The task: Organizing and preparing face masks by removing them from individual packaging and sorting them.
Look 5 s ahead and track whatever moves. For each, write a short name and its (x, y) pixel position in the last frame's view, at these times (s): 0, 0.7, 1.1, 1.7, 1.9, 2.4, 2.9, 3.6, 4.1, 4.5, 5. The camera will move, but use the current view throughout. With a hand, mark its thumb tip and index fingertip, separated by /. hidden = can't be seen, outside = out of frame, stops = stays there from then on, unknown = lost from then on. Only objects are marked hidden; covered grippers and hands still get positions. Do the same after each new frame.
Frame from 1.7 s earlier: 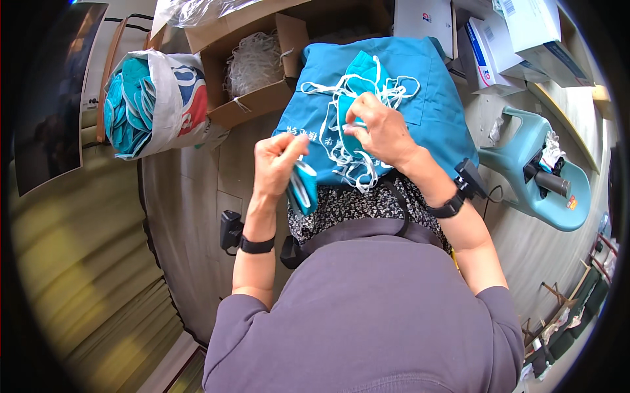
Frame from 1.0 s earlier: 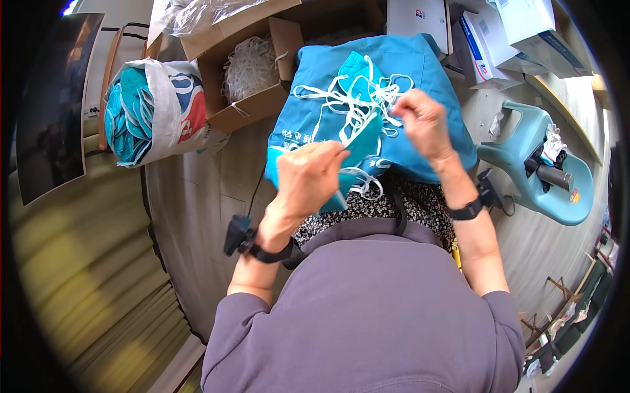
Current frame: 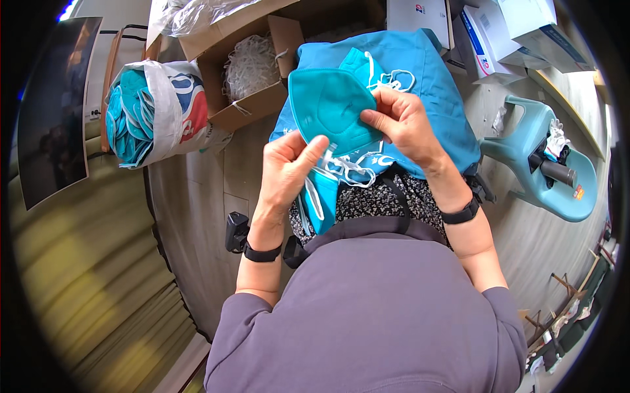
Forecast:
stack of teal masks: (320, 199) (343, 191) (318, 191) (294, 224) (310, 206) (324, 169) (322, 176) (354, 193) (349, 184) (318, 220) (317, 197)
teal face mask: (332, 110) (326, 105) (287, 98) (314, 147) (323, 148) hidden hidden hidden hidden hidden hidden
teal face mask: (362, 67) (362, 67) (362, 67) (362, 67) (362, 67) (354, 73) (344, 71) (338, 115) (306, 103) (289, 136) (329, 103)
left hand: (321, 139)/(327, 142) (336, 136)/(335, 137) (299, 128)/(307, 136) (306, 176)/(308, 170) (313, 147)/(317, 147) (283, 124)/(298, 156) (321, 128)/(316, 133) (339, 135)/(342, 145) (321, 129)/(330, 130) (308, 156)/(307, 146) (313, 136)/(317, 150)
right hand: (360, 120)/(360, 115) (355, 134)/(360, 134) (346, 130)/(341, 120) (372, 132)/(360, 98) (346, 158)/(350, 154) (340, 64)/(368, 72) (373, 74)/(374, 69) (386, 96)/(385, 97) (349, 123)/(354, 113) (400, 74)/(396, 75) (340, 121)/(342, 121)

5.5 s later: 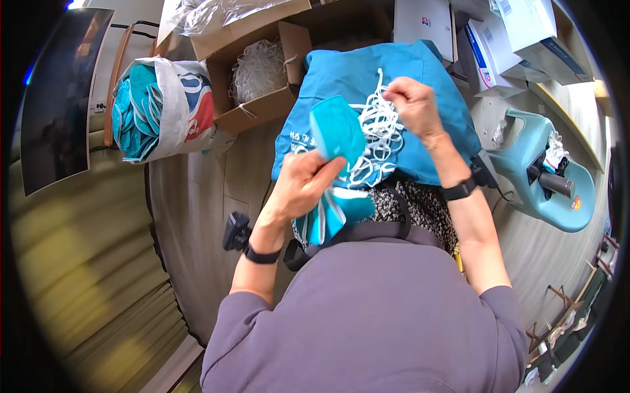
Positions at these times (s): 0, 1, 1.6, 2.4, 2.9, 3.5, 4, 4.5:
stack of teal masks: (333, 213) (330, 195) (340, 187) (352, 107) (104, 131) (161, 94) (149, 117) hidden
teal face mask: (338, 133) (301, 109) (345, 101) hidden hidden hidden hidden hidden
bundle of white ear loops: (379, 133) (379, 133) (379, 133) (379, 133) (379, 133) (379, 133) (360, 141) (333, 137)
left hand: (335, 159)/(331, 167) (303, 137)/(309, 145) (326, 123)/(336, 136) (339, 109)/(331, 95) (116, 131)/(105, 139) (148, 108)/(150, 106) (139, 101)/(141, 108) (220, 85)/(249, 71)
right hand: (384, 100)/(380, 97) (346, 136)/(348, 134) (370, 95)/(361, 95) (363, 100)/(360, 88) (409, 115)/(404, 112) (398, 108)/(397, 102) (356, 165)/(365, 113) (341, 167)/(331, 142)

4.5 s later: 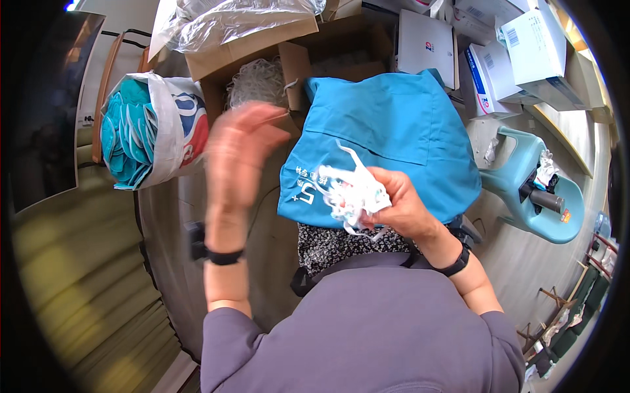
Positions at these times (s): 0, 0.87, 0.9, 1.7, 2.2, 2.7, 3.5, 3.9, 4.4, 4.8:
bundle of white ear loops: (354, 194) (234, 75) (241, 68) hidden hidden hidden hidden hidden hidden hidden
teal face mask: hidden (454, 175) (454, 175) (454, 175) (448, 167) (486, 71) (430, 110) (461, 130) (459, 121) (463, 120)
left hand: (225, 128)/(255, 108) (223, 98)/(187, 85) (229, 96)/(193, 82) (348, 120)/(310, 85) (348, 115)/(312, 81) (422, 125)/(411, 69) (406, 122)/(401, 117) (369, 105)/(375, 107) (405, 151)/(402, 110) (436, 145)/(426, 136)
right hand: (356, 216)/(347, 191) (478, 122)/(474, 111) (486, 121)/(482, 112) (433, 178)/(435, 174) (450, 162)/(453, 161) (537, 113)/(531, 94) (477, 126)/(476, 113) (476, 135)/(475, 135) (480, 131)/(481, 122) (482, 129)/(483, 119)

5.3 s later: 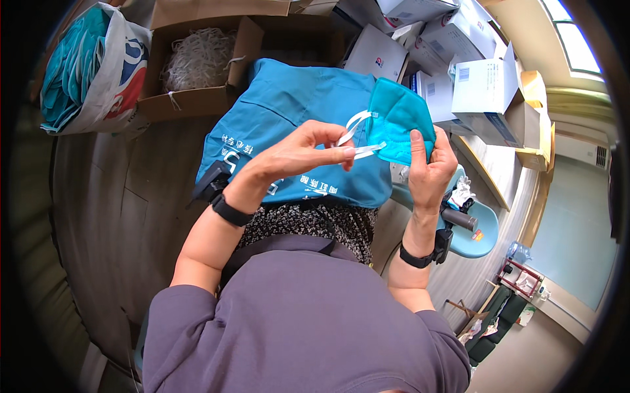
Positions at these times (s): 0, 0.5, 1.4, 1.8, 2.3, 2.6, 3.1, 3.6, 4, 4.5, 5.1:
teal face mask: (399, 122) (361, 134) (356, 137) (357, 131) (359, 130) (369, 158) (358, 138) (341, 142) (342, 157) (341, 135) (323, 139)
left hand: (355, 152)/(346, 162) (323, 110)/(336, 137) (347, 132)/(357, 169) (355, 136)/(363, 157) (364, 157)/(352, 177) (317, 187)/(316, 200) (302, 141)/(313, 145) (325, 81)/(306, 72) (328, 155)/(318, 153) (341, 149)/(334, 141) (325, 143)/(322, 140)
right hand: (414, 132)/(416, 127) (380, 137)/(385, 128) (367, 121)/(377, 131) (364, 125)/(372, 131) (413, 105)/(409, 113) (429, 109)/(424, 113) (422, 123)/(407, 131) (392, 147)/(377, 158) (377, 163)/(371, 182) (343, 157)/(346, 156) (329, 168)/(335, 161)

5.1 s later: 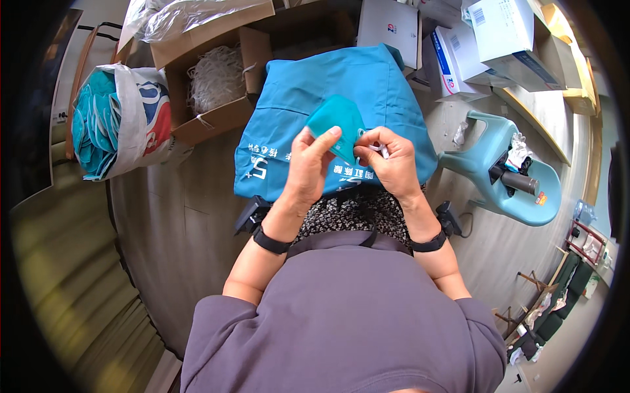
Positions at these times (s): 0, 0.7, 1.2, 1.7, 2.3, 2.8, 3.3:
teal face mask: (337, 126) (314, 117) (339, 118) (319, 115) (327, 144) (342, 131) (331, 126)
left hand: (341, 129)/(340, 126) (312, 126)/(317, 121) (335, 137)/(331, 132) (338, 135)/(337, 138) (326, 150)/(329, 158) (319, 154)/(323, 157) (326, 149)/(318, 148)
right hand: (357, 153)/(360, 145) (398, 113)/(397, 109) (335, 161)/(335, 118) (345, 152)/(347, 146) (404, 109)/(402, 108) (367, 117)/(366, 118) (333, 141)/(341, 132)

